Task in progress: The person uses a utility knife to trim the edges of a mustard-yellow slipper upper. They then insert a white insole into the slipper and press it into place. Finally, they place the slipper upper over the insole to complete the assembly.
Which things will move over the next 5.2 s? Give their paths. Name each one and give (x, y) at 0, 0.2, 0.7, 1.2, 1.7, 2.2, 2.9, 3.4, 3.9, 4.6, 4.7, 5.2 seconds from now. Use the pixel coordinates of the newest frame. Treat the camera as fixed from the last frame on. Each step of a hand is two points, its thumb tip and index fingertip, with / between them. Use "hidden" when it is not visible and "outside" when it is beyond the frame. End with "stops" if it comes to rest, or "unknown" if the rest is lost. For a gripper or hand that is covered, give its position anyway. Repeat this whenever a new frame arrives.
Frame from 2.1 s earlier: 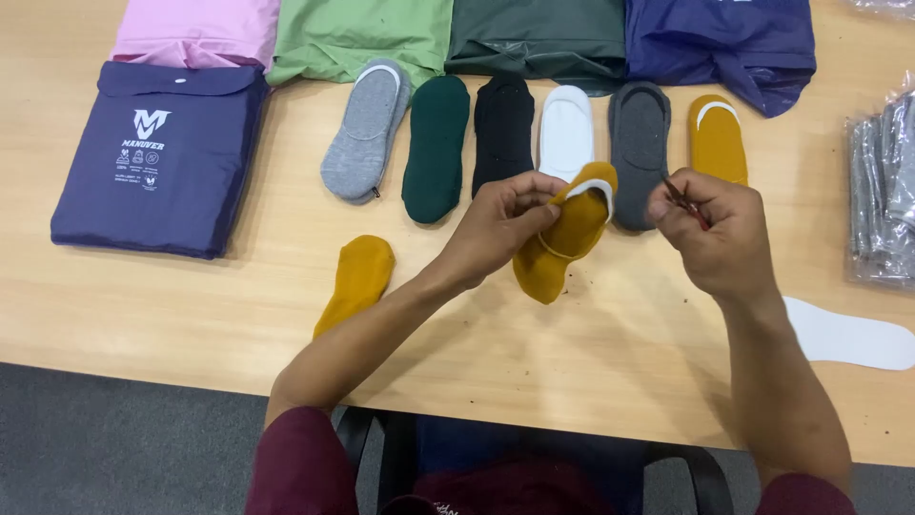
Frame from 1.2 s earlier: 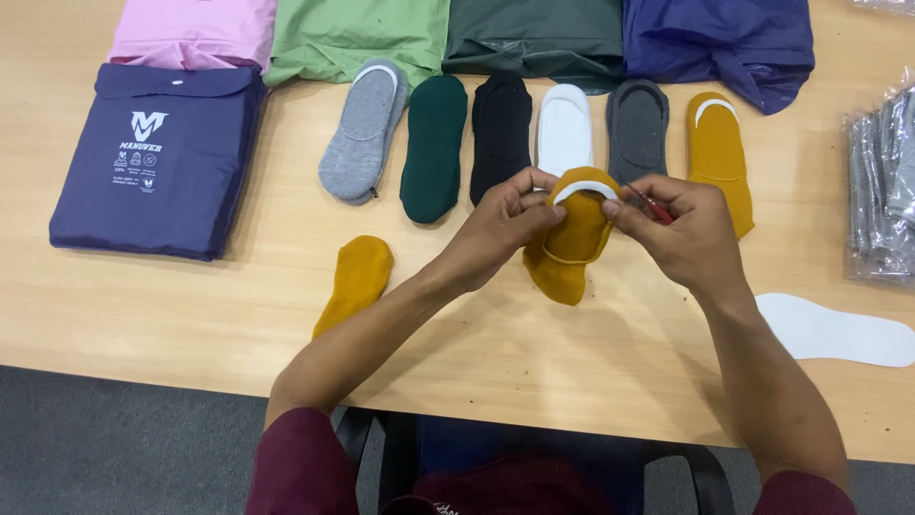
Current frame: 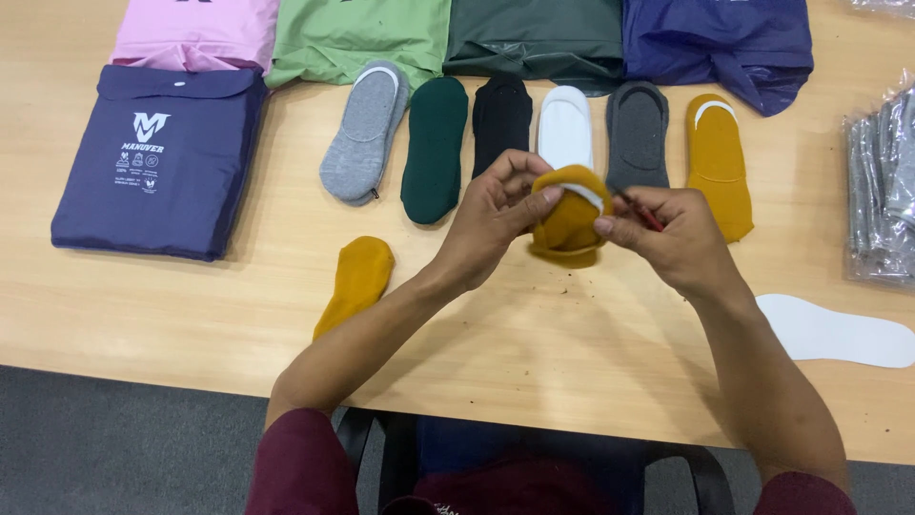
mustard-yellow no-show sock with white heel grip: (570, 216) (587, 217) (582, 223) (578, 210) (572, 203) (581, 210) (570, 180) (572, 217) (573, 224) stops
red-handled thread snips: (642, 212) (646, 193) (659, 217) (677, 211) (666, 207) (654, 202) (642, 210) (655, 212) (643, 217) (639, 217) stops
left hand: (556, 193)/(554, 172) (578, 209)/(590, 198) (584, 249)/(592, 194) (575, 236)/(584, 186) (565, 221)/(571, 161) (570, 235)/(585, 178) (572, 232)/(566, 141) (566, 211)/(584, 187) (569, 223)/(588, 203) (572, 232)/(591, 210) stops
right hand: (594, 219)/(607, 229) (608, 201)/(625, 225) (599, 216)/(611, 190) (629, 210)/(638, 229) (616, 209)/(617, 204) (607, 208)/(620, 218) (593, 223)/(600, 223) (630, 217)/(638, 215) (617, 241)/(637, 211) (616, 235)/(634, 216) (614, 246)/(630, 214) (611, 247)/(628, 213)

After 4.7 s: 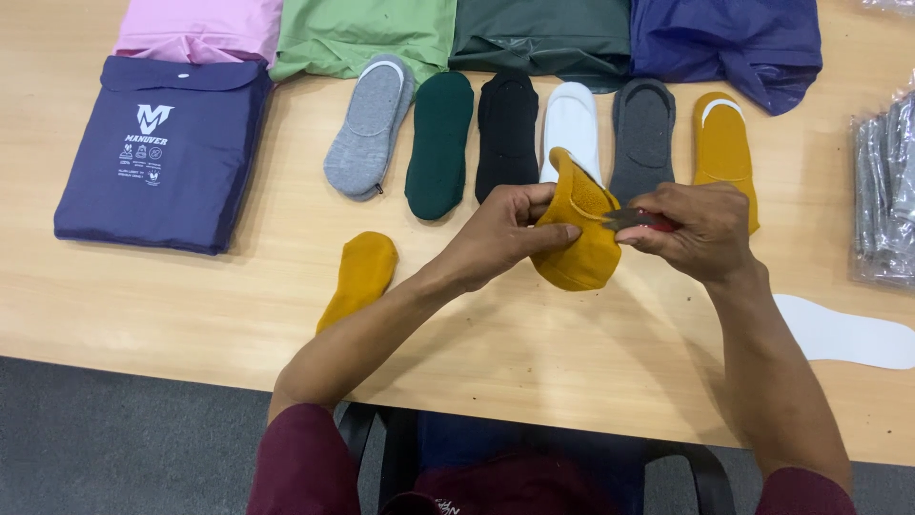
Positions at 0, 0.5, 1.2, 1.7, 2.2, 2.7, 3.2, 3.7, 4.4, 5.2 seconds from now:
mustard-yellow no-show sock with white heel grip: (579, 226) (579, 226) (578, 224) (579, 226) (584, 226) (583, 198) (594, 199) (565, 202) (573, 192) (587, 207)
red-handled thread snips: (642, 219) (640, 219) (636, 220) (635, 222) (650, 214) (658, 224) (668, 214) (654, 213) (634, 198) (639, 192)
left hand: (578, 231)/(595, 206) (579, 233)/(597, 210) (582, 234)/(597, 211) (583, 238)/(599, 216) (585, 238)/(600, 210) (587, 235)/(590, 194) (580, 244)/(591, 173) (549, 165)/(567, 168) (524, 167)/(560, 157) (539, 174)/(587, 173)
right hand: (618, 245)/(634, 213) (615, 246)/(632, 212) (612, 244)/(633, 212) (610, 244)/(631, 218) (631, 237)/(639, 210) (619, 229)/(631, 219) (631, 220)/(640, 209) (616, 217)/(627, 197) (618, 198)/(628, 207) (642, 188)/(635, 210)

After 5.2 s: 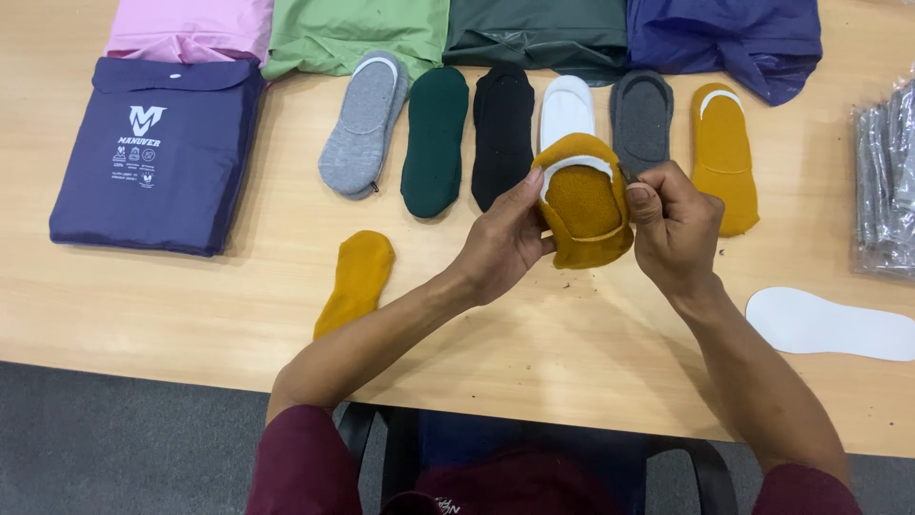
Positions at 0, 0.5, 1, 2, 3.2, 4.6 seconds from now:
mustard-yellow no-show sock with white heel grip: (583, 202) (584, 200) (586, 200) (587, 213) (583, 228) (584, 235)
red-handled thread snips: (636, 186) (642, 184) (644, 179) (638, 191) (638, 203) (658, 213)
left hand: (534, 170)/(583, 167) (535, 175)/(583, 172) (539, 182)/(588, 175) (559, 185)/(604, 190) (563, 194)/(596, 220) (580, 219)/(605, 217)
right hand: (640, 182)/(633, 204) (635, 183)/(641, 201) (649, 181)/(643, 200) (645, 193)/(634, 214) (639, 201)/(637, 221) (607, 220)/(621, 209)

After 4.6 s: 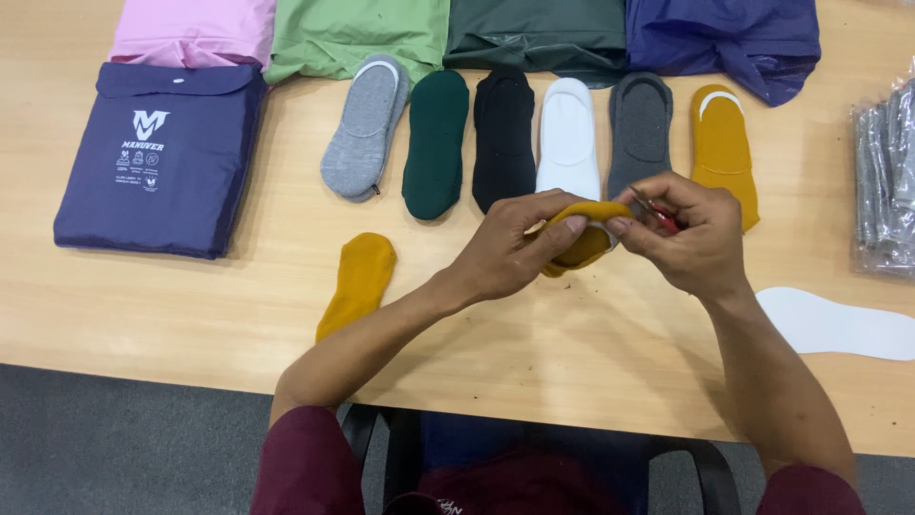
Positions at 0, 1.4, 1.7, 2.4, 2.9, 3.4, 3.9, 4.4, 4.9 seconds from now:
mustard-yellow no-show sock with white heel grip: (585, 236) (575, 247) (575, 253) (570, 260) (569, 264) (571, 270) (571, 266) (613, 226) (578, 233)
red-handled thread snips: (658, 213) (641, 227) (638, 229) (631, 235) (624, 241) (622, 246) (634, 235) (673, 208) (666, 203)
left hand: (580, 220)/(604, 218) (584, 237)/(601, 218) (586, 243)/(603, 224) (584, 250)/(600, 235) (582, 254)/(595, 248) (581, 262)/(593, 258) (585, 257)/(600, 242) (587, 224)/(557, 208) (612, 278)/(595, 161)
right hand: (607, 220)/(621, 210) (622, 230)/(632, 235) (617, 236)/(631, 240) (609, 252)/(625, 246) (604, 256)/(625, 252) (601, 265)/(616, 256) (612, 275)/(614, 239) (631, 211)/(659, 212) (638, 206)/(619, 167)

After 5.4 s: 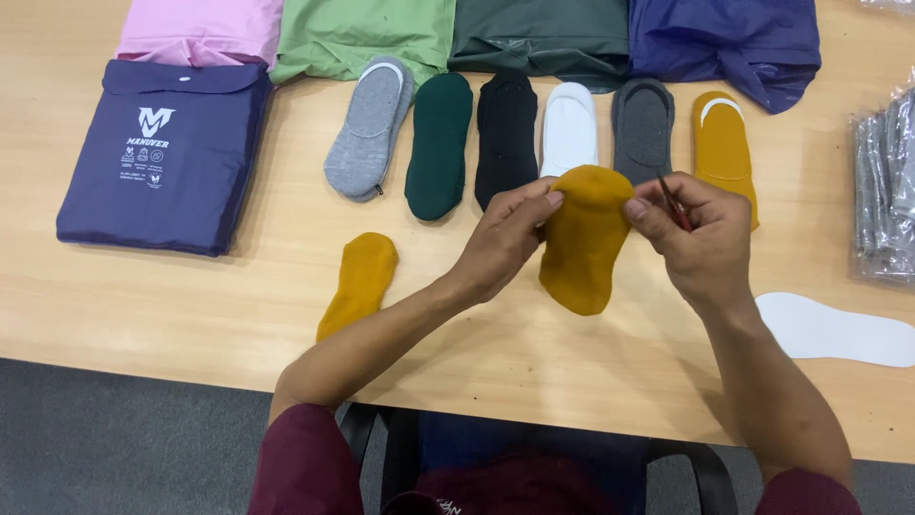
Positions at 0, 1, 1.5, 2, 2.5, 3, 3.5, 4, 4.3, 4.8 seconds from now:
mustard-yellow no-show sock with white heel grip: (586, 237) (580, 236) (580, 236) (577, 237) (581, 245) (608, 218) (583, 241) (577, 248) (578, 243) (579, 232)
red-handled thread snips: (675, 206) (635, 213) (638, 213) (675, 195) (660, 210) (677, 214) (683, 209) (660, 231) (671, 219) (667, 229)
left hand: (556, 193)/(588, 181) (572, 199)/(593, 193) (573, 201)/(593, 192) (558, 191)/(584, 190) (571, 202)/(597, 202) (599, 238)/(596, 195) (583, 221)/(591, 199) (582, 235)/(581, 210) (577, 236)/(575, 217) (582, 216)/(577, 206)
right hand: (626, 199)/(630, 193) (616, 205)/(644, 197) (616, 206)/(642, 199) (669, 198)/(677, 181) (627, 216)/(636, 180) (628, 212)/(643, 203) (638, 205)/(636, 173) (602, 232)/(596, 209) (614, 235)/(615, 217) (610, 236)/(618, 196)

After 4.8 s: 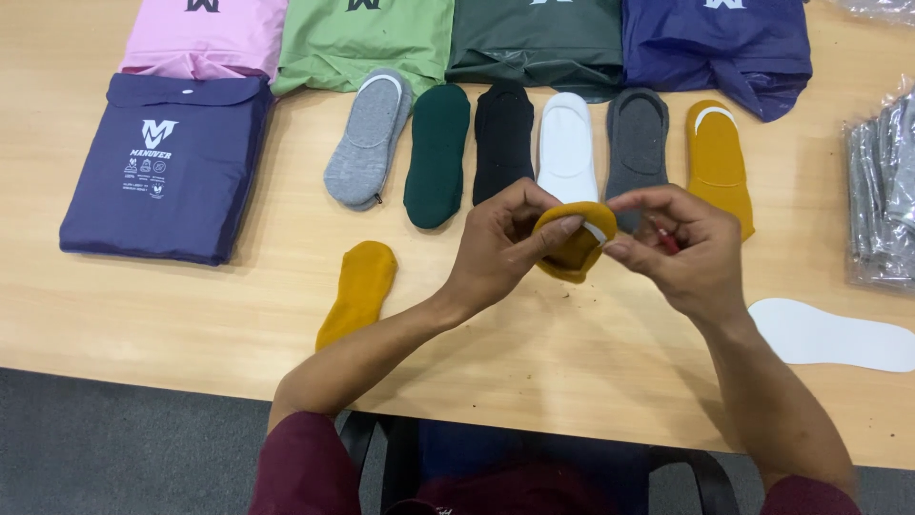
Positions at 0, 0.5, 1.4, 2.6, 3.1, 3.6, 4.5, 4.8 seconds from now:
red-handled thread snips: (662, 237) (646, 232) (642, 225) (651, 222) (669, 221) (684, 218) (633, 229) (630, 228)
left hand: (577, 225)/(572, 215) (569, 209)/(573, 224) (546, 195)/(552, 200) (560, 214)/(537, 220) (568, 219)/(541, 228) (559, 208)/(536, 219) (552, 206)/(546, 208) (550, 206)/(542, 206)
right hand: (605, 244)/(613, 205) (603, 238)/(607, 215) (613, 215)/(634, 210) (621, 217)/(639, 223) (632, 235)/(655, 208) (664, 205)/(667, 221) (600, 224)/(623, 216) (597, 226)/(620, 219)

